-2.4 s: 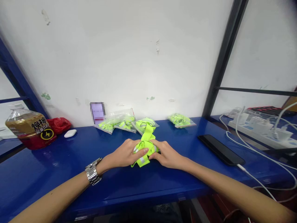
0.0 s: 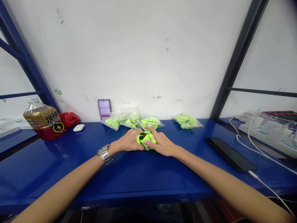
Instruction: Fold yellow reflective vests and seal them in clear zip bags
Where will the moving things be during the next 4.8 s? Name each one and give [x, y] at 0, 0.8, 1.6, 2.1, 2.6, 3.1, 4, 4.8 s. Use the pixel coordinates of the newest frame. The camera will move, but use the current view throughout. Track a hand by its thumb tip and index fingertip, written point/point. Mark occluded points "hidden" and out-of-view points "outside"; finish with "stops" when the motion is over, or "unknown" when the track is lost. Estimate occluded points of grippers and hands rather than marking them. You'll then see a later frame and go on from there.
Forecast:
yellow reflective vest: [147, 140] [147, 142] [152, 139] [151, 141] [153, 139] [154, 128] [151, 135] [149, 136]
left hand: [146, 148]/[145, 140] [147, 156]/[147, 131] [141, 138]/[149, 124] [148, 143]/[149, 125] [143, 138]/[148, 124] [149, 139]/[144, 117] [139, 122]/[136, 129] [140, 127]/[145, 125]
right hand: [144, 143]/[144, 130] [146, 140]/[149, 139] [150, 133]/[149, 133] [147, 147]/[143, 139] [145, 143]/[146, 138] [151, 135]/[152, 128] [148, 141]/[149, 135] [147, 142]/[146, 127]

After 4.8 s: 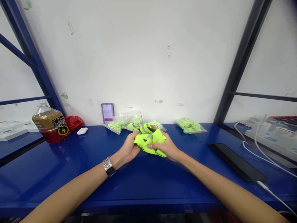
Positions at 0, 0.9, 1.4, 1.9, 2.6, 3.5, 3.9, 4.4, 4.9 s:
yellow reflective vest: [151, 141] [154, 142] [153, 145] [152, 146] [167, 134] [162, 137] [159, 140] [158, 143] [157, 144]
clear zip bag: [128, 118] [128, 118] [128, 118] [128, 118] [130, 121] [129, 137] [129, 139] [132, 142] [134, 139]
left hand: [142, 131]/[147, 129] [146, 131]/[153, 134] [144, 133]/[155, 140] [145, 140]/[154, 140] [141, 126]/[139, 115] [143, 148]/[144, 124] [148, 149]/[149, 129] [148, 153]/[150, 128] [151, 156]/[151, 129]
right hand: [149, 147]/[148, 131] [152, 149]/[151, 141] [153, 152]/[150, 143] [153, 153]/[150, 146] [162, 136]/[164, 131] [161, 142]/[159, 134] [158, 148]/[156, 140] [154, 149]/[153, 140] [151, 148]/[151, 132]

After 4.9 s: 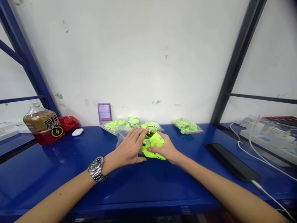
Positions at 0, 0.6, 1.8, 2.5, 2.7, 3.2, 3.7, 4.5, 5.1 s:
yellow reflective vest: [154, 146] [151, 141] [153, 151] [151, 150] [151, 151] [150, 150] [148, 153] [147, 154] [144, 154]
clear zip bag: [130, 141] [131, 132] [128, 144] [131, 145] [130, 145] [132, 145] [131, 146] [131, 147] [139, 151]
left hand: [148, 158]/[148, 130] [140, 139]/[140, 143] [142, 157]/[149, 135] [143, 158]/[150, 135] [141, 156]/[148, 136] [148, 158]/[151, 137] [146, 159]/[151, 137] [150, 161]/[150, 142] [154, 160]/[156, 144]
right hand: [148, 149]/[148, 133] [152, 148]/[148, 131] [147, 153]/[147, 144] [144, 145]/[147, 141] [149, 155]/[146, 144] [142, 151]/[145, 143] [142, 154]/[142, 141] [148, 155]/[146, 147] [148, 151]/[152, 153]

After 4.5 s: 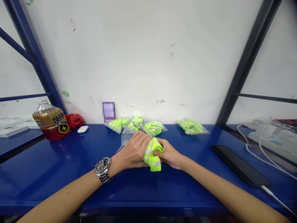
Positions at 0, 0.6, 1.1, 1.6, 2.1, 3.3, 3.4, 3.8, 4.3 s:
clear zip bag: [136, 146] [144, 150] [145, 148] [145, 151] [146, 152] [149, 151] [149, 151] [149, 151] [152, 152]
left hand: [155, 160]/[155, 141] [159, 160]/[161, 143] [156, 160]/[156, 136] [156, 166]/[158, 141] [157, 161]/[165, 144] [157, 155]/[164, 137] [158, 155]/[164, 138] [156, 159]/[154, 133] [159, 157]/[159, 135]
right hand: [153, 154]/[151, 146] [153, 150]/[157, 152] [149, 151]/[150, 146] [150, 151]/[150, 146] [155, 146]/[161, 148] [152, 148]/[153, 151] [151, 147]/[154, 149] [151, 148]/[153, 144] [153, 147]/[157, 147]

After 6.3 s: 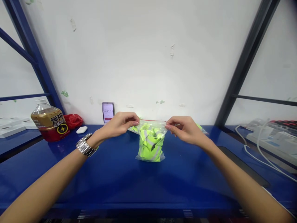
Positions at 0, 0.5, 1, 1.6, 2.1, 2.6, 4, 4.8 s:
left hand: [139, 123]/[139, 125] [138, 122]/[140, 124] [140, 125]/[140, 126] [139, 126]/[139, 127] [139, 126]/[139, 127] [139, 126]/[140, 128] [151, 127]/[150, 130] [154, 128]/[152, 130]
right hand: [167, 126]/[167, 130] [168, 126]/[169, 128] [171, 128]/[168, 130] [170, 129]/[170, 131] [170, 128]/[170, 130] [171, 129]/[169, 131] [160, 128]/[159, 129] [161, 128]/[160, 132]

